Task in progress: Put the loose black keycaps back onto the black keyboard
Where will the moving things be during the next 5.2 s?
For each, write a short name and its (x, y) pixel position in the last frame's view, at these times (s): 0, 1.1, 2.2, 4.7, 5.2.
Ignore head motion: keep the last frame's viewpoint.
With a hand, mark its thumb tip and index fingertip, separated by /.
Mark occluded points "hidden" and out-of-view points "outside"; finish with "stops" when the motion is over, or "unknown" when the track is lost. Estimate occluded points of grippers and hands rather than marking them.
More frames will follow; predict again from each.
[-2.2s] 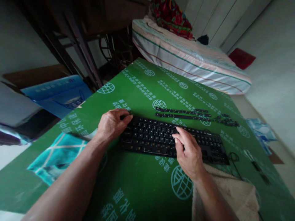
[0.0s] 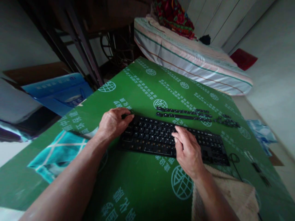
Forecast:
right hand: (178, 138)/(174, 126) (172, 139)/(166, 128) (180, 136)/(177, 125) (198, 108)/(195, 110) (196, 108)/(193, 110)

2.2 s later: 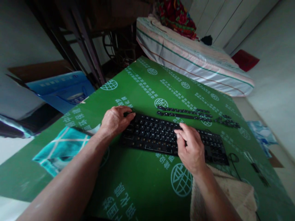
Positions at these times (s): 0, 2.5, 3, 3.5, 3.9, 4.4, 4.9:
black keycap: hidden (196, 107) (194, 107) (192, 103) (178, 123) (165, 143) (164, 145)
right hand: (180, 135)/(178, 124) (199, 108)/(195, 110) (197, 108)/(193, 110) (193, 105)/(191, 106) (180, 123)/(175, 122) (165, 144)/(161, 143) (162, 148)/(161, 147)

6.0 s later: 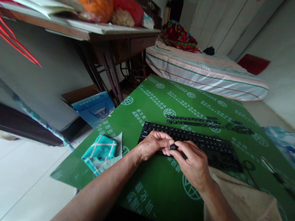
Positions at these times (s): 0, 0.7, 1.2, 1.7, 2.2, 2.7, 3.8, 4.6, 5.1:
black keycap: (173, 147) (175, 151) (175, 156) (174, 159) (187, 144) (187, 145) (187, 144) (187, 145) hidden
left hand: (176, 142)/(173, 146) (179, 146)/(176, 147) (179, 154)/(176, 153) (179, 157)/(178, 154) (172, 140)/(171, 138) (171, 140)/(170, 137) (172, 142)/(171, 139) stops
right hand: (173, 149)/(172, 147) (174, 154)/(171, 155) (175, 156)/(173, 159) (175, 160)/(172, 163) (188, 144)/(187, 143) (187, 145)/(185, 145) (188, 144)/(185, 144) (188, 144)/(185, 144) (189, 147)/(186, 143)

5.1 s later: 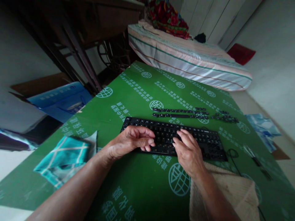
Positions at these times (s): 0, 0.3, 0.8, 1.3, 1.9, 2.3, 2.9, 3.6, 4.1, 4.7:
left hand: (155, 143)/(155, 139) (155, 144)/(155, 139) (156, 144)/(156, 140) (157, 144)/(156, 140) (163, 147)/(160, 148) (160, 146)/(158, 150) (163, 143)/(159, 146) (162, 144)/(159, 145) (162, 147)/(160, 145) (164, 147)/(161, 146)
right hand: (175, 144)/(173, 139) (172, 147)/(172, 138) (171, 149)/(173, 139) (174, 143)/(173, 139) (164, 148)/(157, 143) (164, 148)/(156, 143) (163, 146)/(155, 141) (163, 147)/(157, 145) (164, 149)/(160, 144) (165, 150)/(160, 145)

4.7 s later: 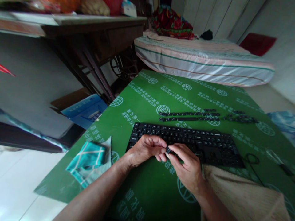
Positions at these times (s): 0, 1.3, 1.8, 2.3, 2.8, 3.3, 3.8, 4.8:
right hand: (172, 154)/(167, 149) (171, 155)/(165, 149) (169, 151)/(166, 153) (163, 152)/(163, 152) (166, 152)/(164, 153) (167, 152)/(166, 154) (167, 152)/(165, 153) (171, 155)/(166, 151)

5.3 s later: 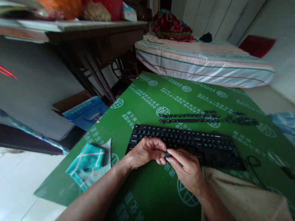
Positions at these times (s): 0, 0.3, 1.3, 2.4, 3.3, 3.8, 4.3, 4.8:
black keycap: (168, 155) (167, 154) (167, 152) (176, 147) (181, 146) hidden hidden hidden
left hand: (169, 156)/(166, 153) (169, 156)/(166, 152) (169, 158)/(169, 152) (170, 157)/(168, 151) (171, 158)/(172, 158) (179, 178)/(178, 176) (181, 186)/(178, 184) (181, 186)/(178, 185)
right hand: (171, 158)/(164, 152) (171, 158)/(164, 151) (171, 158)/(164, 147) (180, 150)/(176, 146) (183, 147)/(180, 144) (183, 147)/(181, 145) stops

